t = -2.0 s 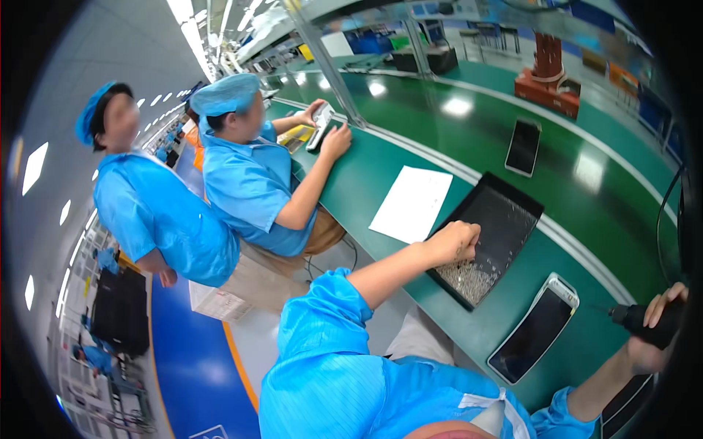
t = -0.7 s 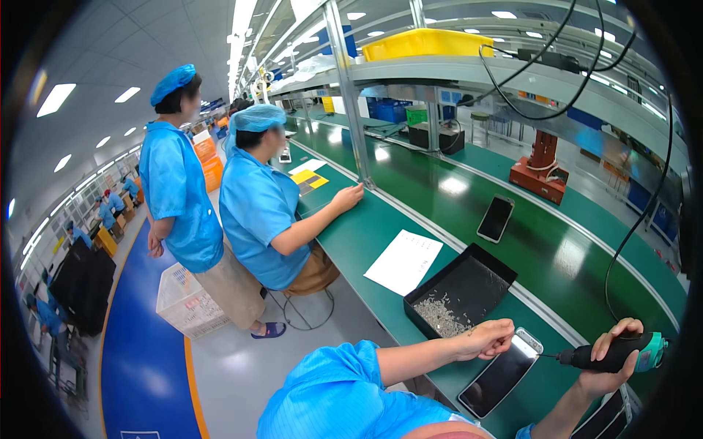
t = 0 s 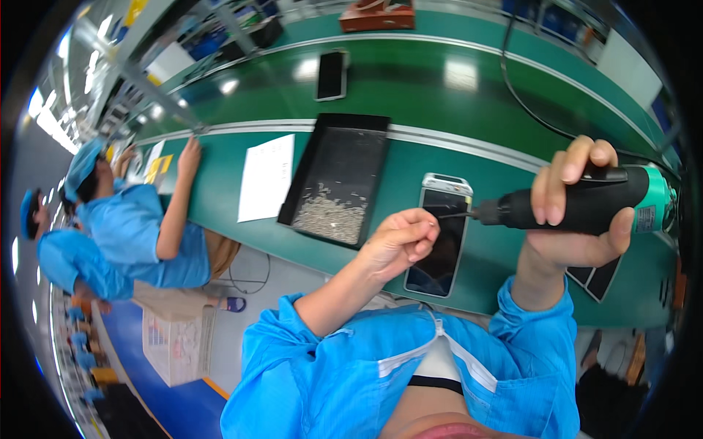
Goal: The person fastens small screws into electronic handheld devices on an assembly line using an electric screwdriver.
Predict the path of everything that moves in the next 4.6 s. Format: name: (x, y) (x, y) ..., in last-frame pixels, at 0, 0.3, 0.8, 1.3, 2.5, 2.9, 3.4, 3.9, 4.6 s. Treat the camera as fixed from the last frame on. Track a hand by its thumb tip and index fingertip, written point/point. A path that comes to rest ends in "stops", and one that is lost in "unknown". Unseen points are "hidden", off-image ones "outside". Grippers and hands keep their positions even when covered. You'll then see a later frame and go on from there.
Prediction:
black and green electric screwdriver: (582, 202) (589, 228) (584, 222) (576, 220) (565, 219) (549, 201) (480, 162) (475, 161) (461, 156)
left hand: (425, 225)/(430, 227) (431, 225)/(439, 228) (431, 223)/(438, 227) (430, 223)/(436, 225) (437, 223)/(447, 217) (423, 236)/(430, 218) (446, 273)/(450, 231) stops
right hand: (634, 235)/(597, 151) (628, 280)/(605, 184) (625, 273)/(597, 175) (622, 279)/(595, 180) (617, 281)/(586, 172) (604, 267)/(569, 154) (518, 212)/(473, 130) (512, 212)/(466, 129) (496, 217)/(446, 129)

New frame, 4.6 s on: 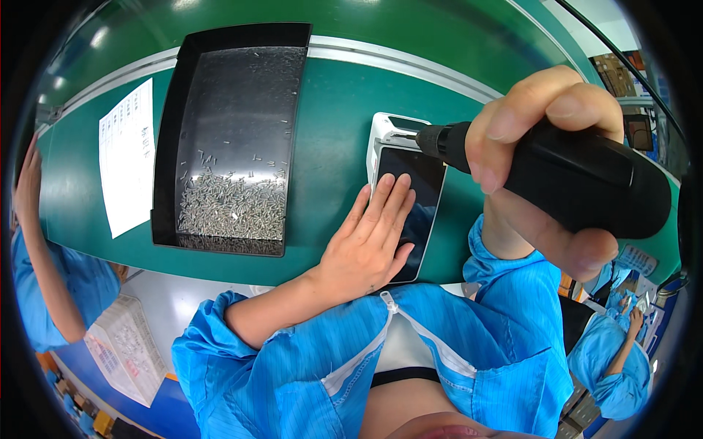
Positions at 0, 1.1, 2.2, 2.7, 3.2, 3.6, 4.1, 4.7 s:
black and green electric screwdriver: (560, 173) (546, 170) (615, 181) (614, 185) (612, 190) (622, 248) (620, 238) (633, 248)
left hand: (406, 247)/(406, 194) (410, 248)/(410, 198) (216, 158)/(212, 150) (228, 181)/(226, 170) (228, 150)/(225, 150) (383, 209)/(384, 188) (399, 208)/(389, 185) (405, 191)/(402, 178)
right hand: (585, 307)/(567, 114) (563, 337)/(522, 137) unknown

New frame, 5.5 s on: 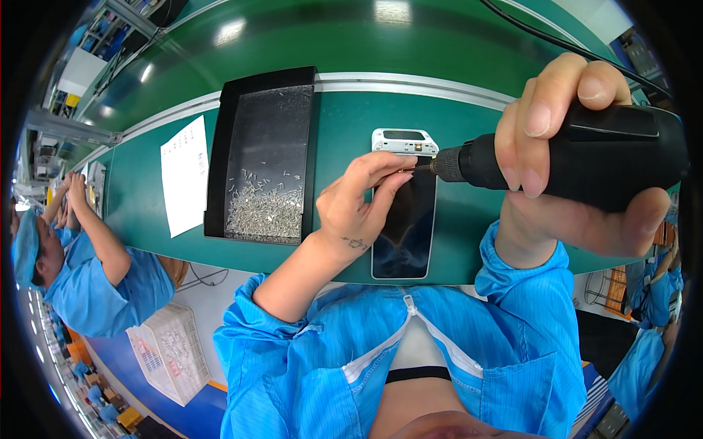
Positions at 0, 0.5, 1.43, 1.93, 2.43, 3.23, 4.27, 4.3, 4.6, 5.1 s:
black and green electric screwdriver: (577, 157) (542, 126) (491, 124) (468, 128) (461, 121) (561, 127) (595, 200) (595, 200) (588, 194) (585, 185)
left hand: (403, 176)/(396, 156) (416, 238)/(422, 207) stops
right hand: (646, 279)/(596, 86) (619, 238)/(546, 74) (562, 248)/(470, 80) (528, 251)/(435, 101) (514, 237)/(434, 108) (652, 162)/(600, 41) (646, 295)/(650, 164) (643, 295)/(647, 164) (644, 289)/(637, 155) (642, 282)/(619, 132)

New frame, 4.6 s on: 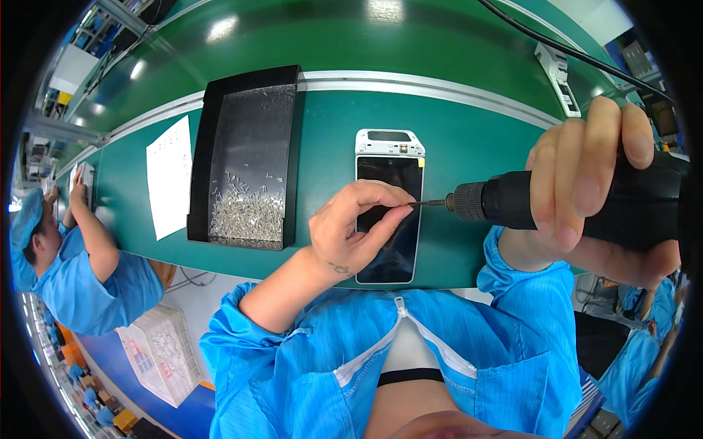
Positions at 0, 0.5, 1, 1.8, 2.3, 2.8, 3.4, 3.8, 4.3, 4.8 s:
black and green electric screwdriver: (582, 200) (579, 191) (588, 169) (529, 138) (522, 134) (591, 143) (583, 138) (578, 135) (575, 139) (544, 152)
white handheld terminal with black screen: (389, 206) (389, 206) (389, 206) (389, 206) (389, 206) (391, 208) (393, 203) (394, 204) (393, 206) (388, 191)
left hand: (396, 208)/(390, 196) (398, 200)/(400, 194) (403, 184)/(404, 177) (407, 229)/(417, 206) (409, 227)/(417, 200) (400, 157)/(400, 139) (398, 154)/(400, 146) (401, 153)/(405, 140) (403, 156)/(405, 145) (405, 233)/(416, 202)
right hand: (640, 303)/(638, 158) (638, 297)/(620, 132) (645, 280)/(593, 97) (594, 251)/(519, 82) (586, 260)/(517, 85) (651, 132)/(629, 96) (658, 142)/(636, 84) (654, 193)/(622, 80) (636, 251)/(595, 72) (592, 260)/(568, 119)

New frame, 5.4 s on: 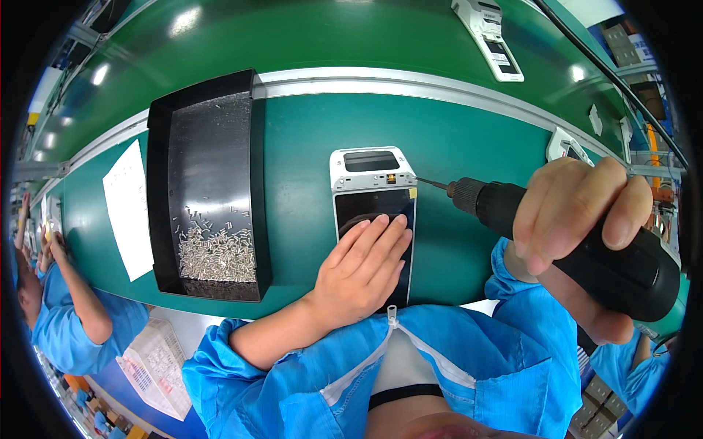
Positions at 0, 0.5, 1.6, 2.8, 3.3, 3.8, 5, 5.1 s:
black and green electric screwdriver: (577, 244) (567, 247) (551, 266) (667, 275) (663, 273) (661, 297) stops
white handheld terminal with black screen: (375, 223) (375, 223) (375, 223) (378, 14) outside stops
white handheld terminal with black screen: (488, 38) (488, 38) (488, 38) (488, 38) (488, 38) (488, 38) (510, 153) (506, 153)
right hand: (587, 364)/(617, 242) (537, 395)/(566, 254) (530, 400)/(522, 228) unknown

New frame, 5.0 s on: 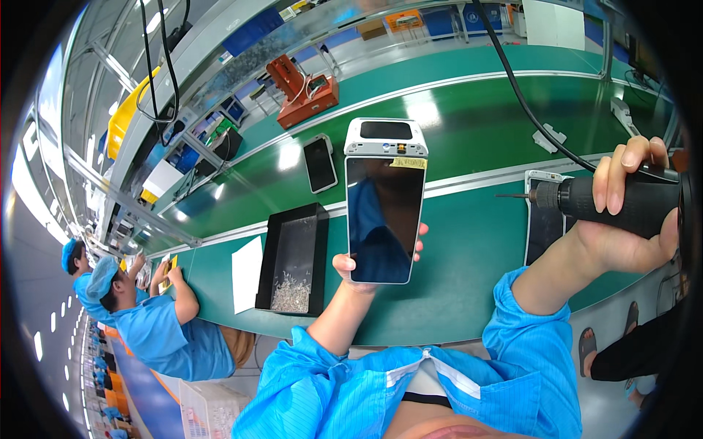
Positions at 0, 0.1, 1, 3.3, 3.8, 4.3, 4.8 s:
black and green electric screwdriver: (621, 201) (621, 202) (665, 242) (396, 198) (362, 223) (345, 226) (335, 229)
white handheld terminal with black screen: (384, 202) (385, 203) (381, 136) (323, 172) stops
left hand: (348, 267)/(395, 198) (349, 267)/(395, 200) (370, 137)/(352, 129) (309, 268)/(308, 263) (363, 272)/(358, 262) (362, 268)/(354, 257) (366, 262)/(355, 250)

